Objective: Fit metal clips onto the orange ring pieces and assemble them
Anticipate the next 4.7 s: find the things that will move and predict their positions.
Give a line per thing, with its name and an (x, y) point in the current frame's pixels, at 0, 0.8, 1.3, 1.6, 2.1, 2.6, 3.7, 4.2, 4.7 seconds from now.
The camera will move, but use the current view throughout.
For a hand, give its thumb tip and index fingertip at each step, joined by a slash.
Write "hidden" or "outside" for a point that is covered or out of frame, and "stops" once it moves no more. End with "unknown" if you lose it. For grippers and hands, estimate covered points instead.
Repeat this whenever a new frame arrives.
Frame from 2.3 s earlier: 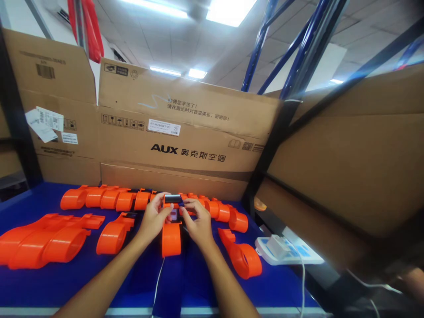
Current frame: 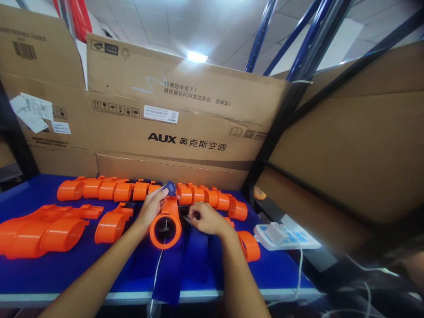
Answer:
orange ring piece: (166, 229) (163, 232) (177, 219) (182, 218) (176, 207) (166, 202) (140, 196) (36, 178) (39, 183)
black plastic clip: hidden hidden hidden hidden hidden hidden (162, 166) (51, 168) hidden
translucent blue plastic strip: (197, 247) (188, 206) (184, 194) (184, 194) (186, 200) (182, 204) (166, 180) hidden hidden
left hand: (168, 189)/(174, 185) (167, 189)/(179, 189) (174, 194)/(173, 182) (174, 195)/(171, 181) (173, 197)/(171, 179) (174, 197)/(168, 184) (144, 210)/(151, 183) (43, 178)/(44, 166) unknown
right hand: (195, 219)/(192, 221) (197, 194)/(188, 184) (188, 198)/(187, 182) (186, 200)/(184, 184) (179, 207)/(184, 185) (176, 211)/(180, 188) (200, 193)/(180, 193) (199, 193)/(178, 196) (199, 194)/(178, 199)

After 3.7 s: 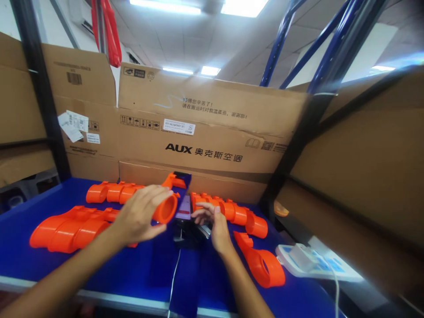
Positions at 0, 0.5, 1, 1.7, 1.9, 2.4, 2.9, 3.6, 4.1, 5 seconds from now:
orange ring piece: (164, 205) (71, 181) (74, 186) (79, 195) stops
orange ring piece: (129, 193) (129, 193) (129, 193) (129, 184) (145, 179) (201, 235) (181, 226) (180, 229) (183, 232) (186, 237)
silver metal blade: hidden hidden hidden hidden hidden hidden (204, 232) (203, 230) (203, 206) (211, 199)
black plastic clip: (180, 176) (82, 173) hidden hidden hidden hidden hidden hidden hidden hidden
left hand: (162, 218)/(170, 192) (75, 182)/(77, 171) unknown
right hand: (217, 205)/(196, 204) (216, 206)/(194, 207) (216, 206)/(194, 210) (214, 208)/(193, 213) (206, 205)/(194, 207) (212, 199)/(207, 205) (209, 215)/(210, 221) (208, 225)/(209, 228) (208, 203)/(206, 207) (213, 202)/(209, 203)

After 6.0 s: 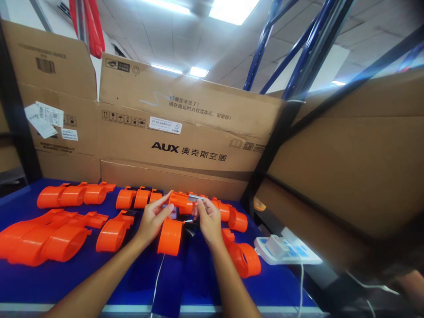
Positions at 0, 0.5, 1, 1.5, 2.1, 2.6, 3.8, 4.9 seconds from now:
orange ring piece: (170, 237) (169, 237) (176, 239) (167, 231) (164, 229) (173, 237) (175, 244) (173, 246)
silver metal blade: (195, 200) (195, 200) (190, 197) (178, 191) (174, 189) (182, 195) (176, 198) (177, 200)
black plastic clip: hidden hidden hidden hidden (188, 223) (198, 203) (176, 203) (177, 205)
left hand: (173, 204)/(171, 190) (173, 204)/(172, 190) (178, 208)/(174, 192) (171, 201)/(170, 188) (167, 198)/(166, 187) (176, 205)/(173, 190) (177, 210)/(175, 197) (179, 211)/(176, 200)
right hand: (198, 198)/(196, 207) (198, 199)/(195, 207) (194, 202)/(190, 195) (193, 207)/(187, 198) (190, 226)/(186, 220) (196, 206)/(195, 196) (204, 216)/(202, 216) (191, 207)/(191, 204)

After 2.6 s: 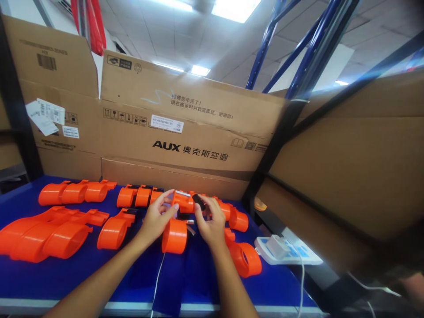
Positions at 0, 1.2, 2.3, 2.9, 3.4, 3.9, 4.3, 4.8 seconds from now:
orange ring piece: (174, 236) (176, 242) (174, 245) (175, 243) (175, 241) (171, 246) (178, 255) (168, 246)
silver metal blade: (183, 193) (177, 197) (178, 199) (176, 198) (174, 195) (182, 199) hidden hidden
black plastic clip: (199, 202) (177, 201) (178, 203) (176, 202) (174, 200) (181, 203) hidden hidden
small blue plastic cap: hidden hidden (190, 207) (187, 204) (183, 203) (189, 206) (186, 211) (174, 202)
left hand: (177, 204)/(174, 189) (178, 208)/(176, 196) (179, 209)/(177, 198) (179, 209)/(176, 199) (177, 205)/(174, 198) (181, 208)/(178, 192) (186, 219)/(189, 203) (175, 202)/(180, 195)
right hand: (197, 204)/(196, 195) (204, 215)/(203, 215) (192, 206)/(192, 203) (187, 209)/(188, 210) (187, 212)/(182, 201) (195, 204)/(192, 193) (191, 207)/(189, 201) (191, 204)/(185, 202)

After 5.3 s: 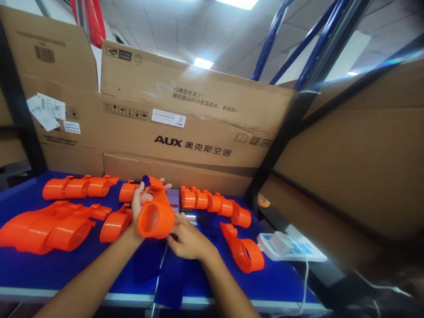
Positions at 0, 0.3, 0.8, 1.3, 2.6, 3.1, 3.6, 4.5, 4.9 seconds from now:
orange ring piece: (156, 218) (157, 221) (163, 225) (186, 226) (173, 207) (190, 209) (176, 210) (110, 192) (112, 193)
small blue plastic cap: (146, 181) (147, 182) (153, 184) (170, 192) hidden hidden hidden hidden hidden
translucent blue plastic strip: (174, 265) (173, 264) (179, 209) (189, 197) (185, 210) (196, 189) (193, 189) hidden hidden
left hand: (144, 181)/(161, 178) (146, 182)/(163, 177) (154, 185)/(165, 178) (173, 195)/(176, 187) (176, 200)/(171, 190) (186, 222)/(184, 191) (174, 217)/(179, 193) (110, 201)/(123, 181) (63, 241)/(93, 222)
right hand: (168, 236)/(162, 239) (167, 239)/(165, 242) (184, 207)/(185, 205) (196, 199)/(190, 191) (180, 219)/(186, 195) (201, 203)/(201, 190) (206, 200)/(188, 198) (213, 199)/(194, 199) (215, 198)/(195, 197)

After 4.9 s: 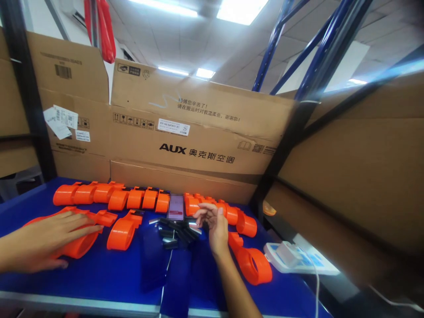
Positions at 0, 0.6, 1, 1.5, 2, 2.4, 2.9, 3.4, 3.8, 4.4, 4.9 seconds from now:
orange ring piece: (80, 240) (139, 230) (190, 246) (171, 229) (171, 234) (172, 234) (172, 235) (171, 235) (172, 236) stops
silver metal blade: hidden hidden hidden (194, 225) (193, 227) (195, 226) (193, 227) (193, 228) (198, 215) (197, 208) (196, 205)
left hand: (70, 247)/(100, 229) (127, 237)/(152, 221) (190, 258)/(202, 221) (176, 200)/(175, 189) (175, 201)/(174, 192) stops
right hand: (220, 206)/(200, 205) (198, 206)/(189, 204) (203, 203)/(200, 214) (199, 213)/(199, 217) (195, 225)/(197, 223) (194, 225)/(196, 223) (196, 225)/(197, 226) (193, 223)/(196, 227) (199, 215)/(199, 218) (201, 206)/(198, 206) (199, 206)/(197, 206)

